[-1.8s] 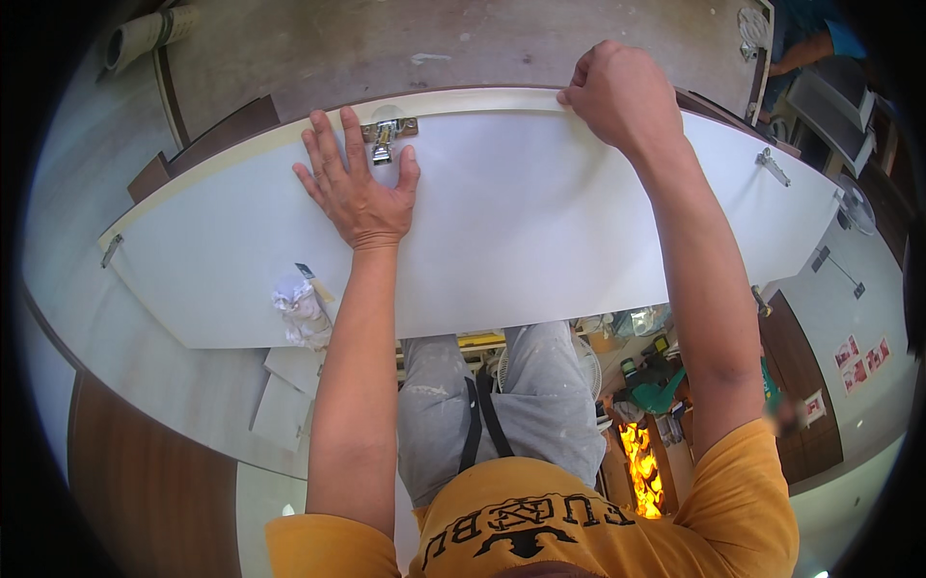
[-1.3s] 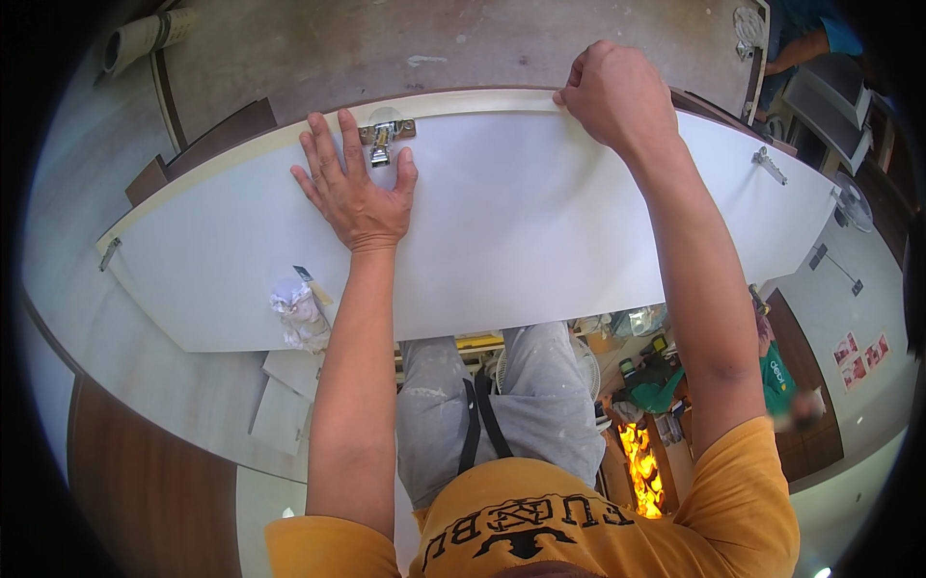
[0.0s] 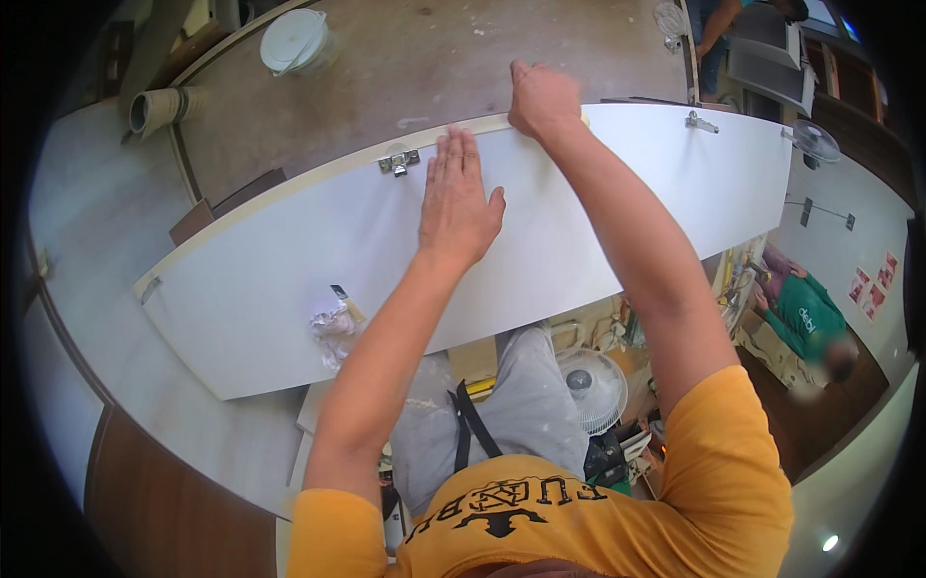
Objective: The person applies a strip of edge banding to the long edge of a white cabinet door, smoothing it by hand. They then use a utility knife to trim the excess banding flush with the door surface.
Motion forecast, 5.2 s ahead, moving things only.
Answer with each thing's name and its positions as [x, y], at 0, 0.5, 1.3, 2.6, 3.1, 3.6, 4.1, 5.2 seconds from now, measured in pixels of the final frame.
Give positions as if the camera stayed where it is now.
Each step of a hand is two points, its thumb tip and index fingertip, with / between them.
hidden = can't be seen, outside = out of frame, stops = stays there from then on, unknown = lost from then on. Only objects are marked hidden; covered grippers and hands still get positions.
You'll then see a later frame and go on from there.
roll of beige masking tape: [582, 116] [581, 110] [579, 97] hidden [597, 110] [636, 111] [676, 114] [668, 111]
long beige tape strip: [379, 150] [380, 147] [459, 136] [383, 143] [415, 138] [449, 130] [538, 119] [556, 116]
left hand: [489, 182]/[461, 129] [524, 191]/[510, 155] [605, 229]/[619, 224] [503, 144]/[473, 117] [503, 148]/[476, 120] [497, 150]/[478, 119] stops
right hand: [531, 98]/[533, 79] [526, 92]/[535, 70] [630, 235]/[628, 220] [460, 97]/[476, 80] [587, 144]/[555, 81] [608, 124]/[606, 108] [657, 119]/[659, 112] [652, 112]/[654, 115]

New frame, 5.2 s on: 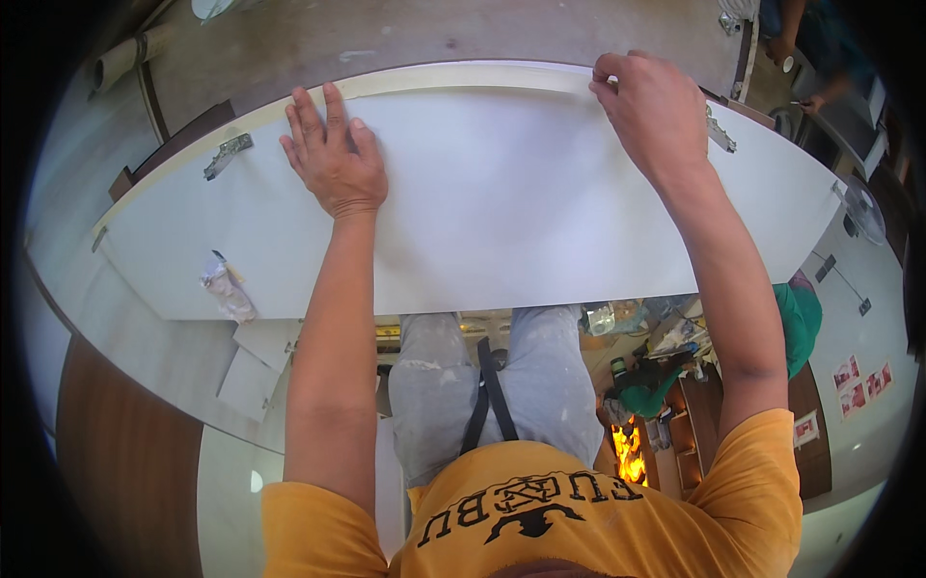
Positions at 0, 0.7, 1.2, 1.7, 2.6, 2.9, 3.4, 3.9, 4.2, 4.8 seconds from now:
long beige tape strip: [420, 77] [428, 73] [430, 74] [429, 74] [428, 72] [423, 74] [395, 79] [386, 80] [407, 76] [416, 75]
right hand: [613, 80]/[618, 85] [607, 75]/[607, 73] [605, 74]/[606, 72] [608, 72]/[607, 72] [610, 73]/[607, 70] [619, 74]/[612, 74] [620, 75]/[614, 74] [614, 74]/[604, 72] [611, 74]/[603, 73] [616, 93]/[614, 87]

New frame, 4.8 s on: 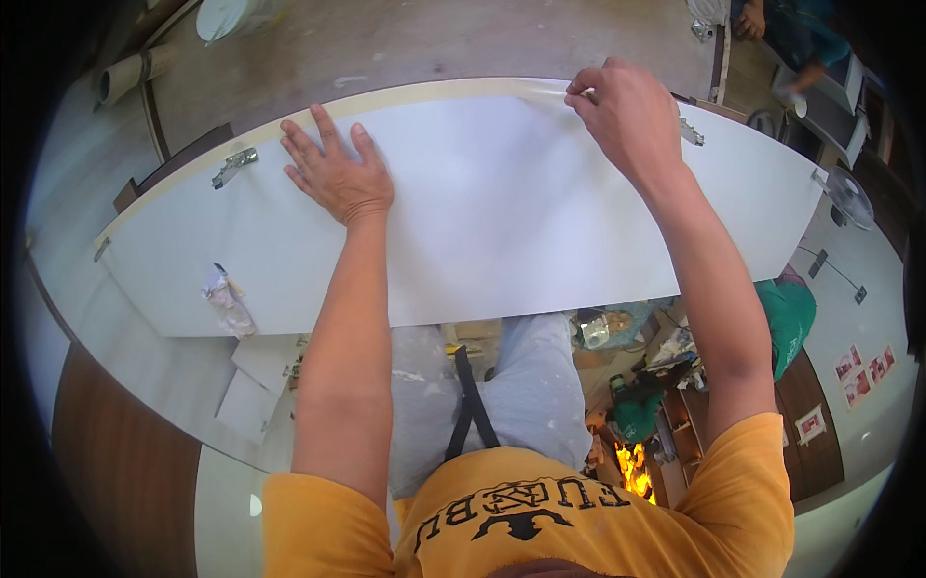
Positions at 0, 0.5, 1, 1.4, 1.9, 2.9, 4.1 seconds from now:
roll of beige masking tape: [587, 95] [596, 94] [599, 96] hidden hidden [662, 115] [646, 114]
long beige tape strip: [405, 94] [410, 95] [415, 94] [427, 93] [427, 92] [428, 91] [468, 87]
right hand: [586, 101]/[584, 96] [591, 91]/[590, 91] [598, 95]/[598, 95] [591, 93]/[590, 92] [595, 75]/[598, 83] [590, 89]/[589, 93] [650, 121]/[643, 92]

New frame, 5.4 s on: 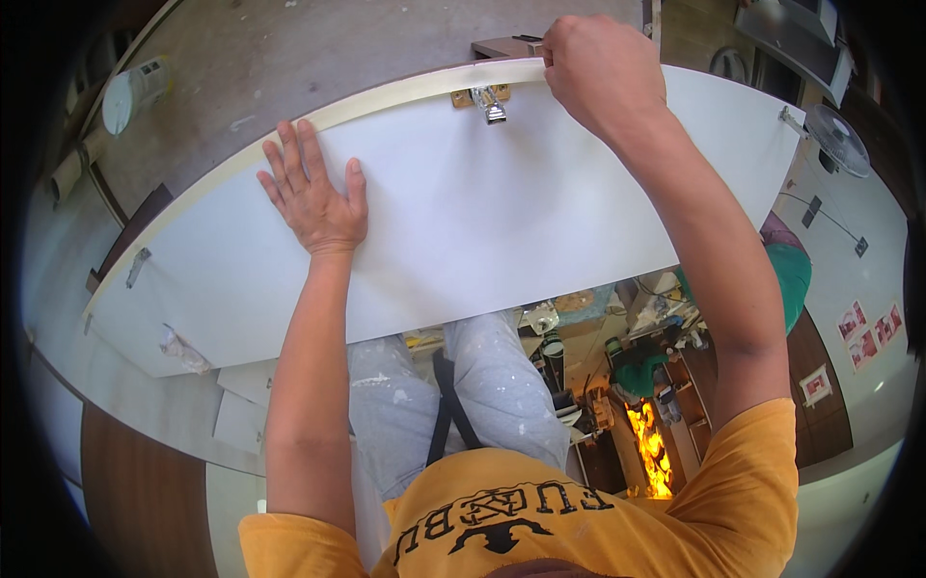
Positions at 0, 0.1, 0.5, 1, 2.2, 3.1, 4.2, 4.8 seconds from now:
long beige tape strip: [376, 98] [377, 97] [377, 97] [377, 99] [344, 107] [326, 113] [378, 94] [380, 92]
right hand: [569, 59]/[561, 57] [570, 59]/[560, 57] [570, 54]/[559, 54] [564, 50]/[557, 51] [565, 46]/[570, 52] [574, 45]/[577, 52] [538, 46]/[535, 49] [549, 73]/[552, 67]

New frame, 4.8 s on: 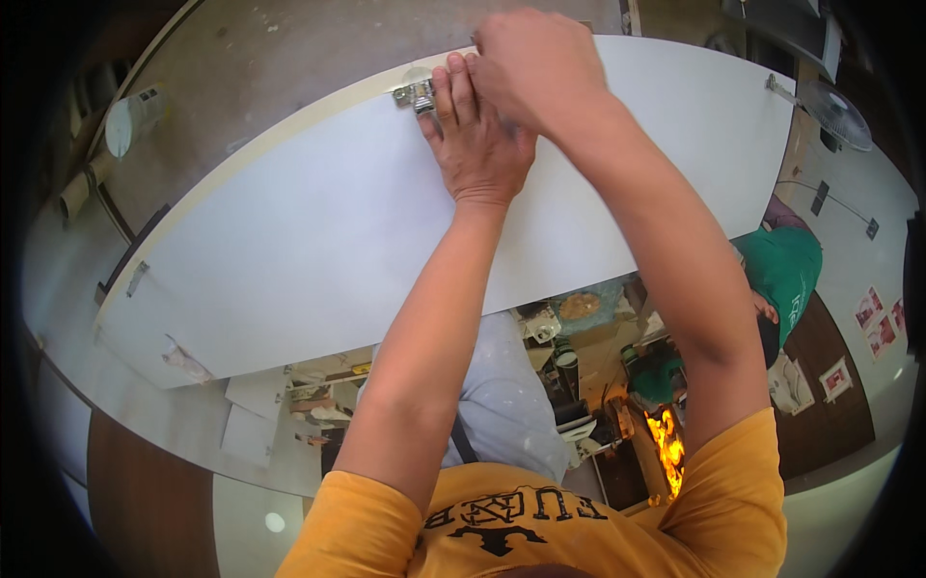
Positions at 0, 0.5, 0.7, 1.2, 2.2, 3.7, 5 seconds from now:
roll of beige masking tape: [594, 54] [607, 61] [684, 65] [725, 61] hidden [739, 68] hidden
long beige tape strip: [333, 104] [355, 96] [374, 87] [525, 51] [535, 50] [508, 54] [499, 57]
left hand: [525, 116]/[476, 59] [509, 110]/[471, 57] [501, 112]/[464, 57] [491, 115]/[454, 58] [492, 111]/[450, 58] [496, 115]/[457, 59] [497, 117]/[458, 61]
right hand: [491, 61]/[498, 56] [590, 62]/[587, 51] [665, 67]/[671, 61] [711, 57]/[714, 51] [695, 52]/[699, 53] [726, 67]/[729, 61] [702, 55]/[702, 50]

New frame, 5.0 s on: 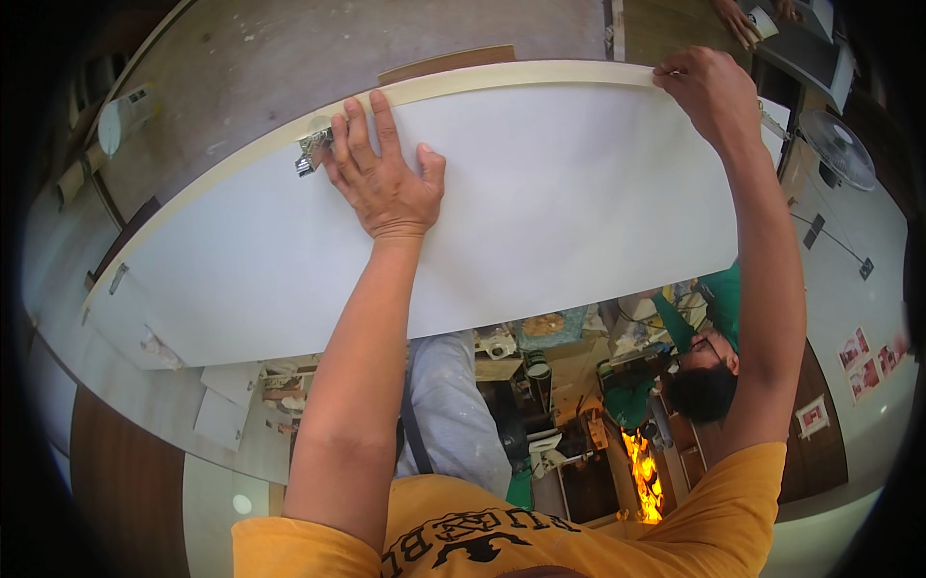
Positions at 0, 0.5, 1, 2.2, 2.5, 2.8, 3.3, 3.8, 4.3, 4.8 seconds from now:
long beige tape strip: [420, 88] [425, 86] [429, 84] [434, 83] [435, 83] [434, 83] [438, 81] [386, 88] [318, 103] [252, 139]
left hand: [422, 149]/[378, 95] [419, 148]/[375, 94] [416, 148]/[372, 93] [413, 148]/[370, 93] [412, 148]/[370, 92] [412, 148]/[370, 93] [415, 145]/[370, 92] [624, 109]/[619, 52] [422, 194]/[385, 132] [324, 319]/[261, 299]
right hand: [665, 76]/[668, 71] [664, 76]/[666, 69] [659, 74]/[662, 69] [658, 73]/[659, 66] [659, 74]/[660, 69] [658, 73]/[659, 67] [661, 71]/[661, 68] [659, 65]/[663, 59] [666, 64]/[669, 51] [631, 73]/[618, 29]

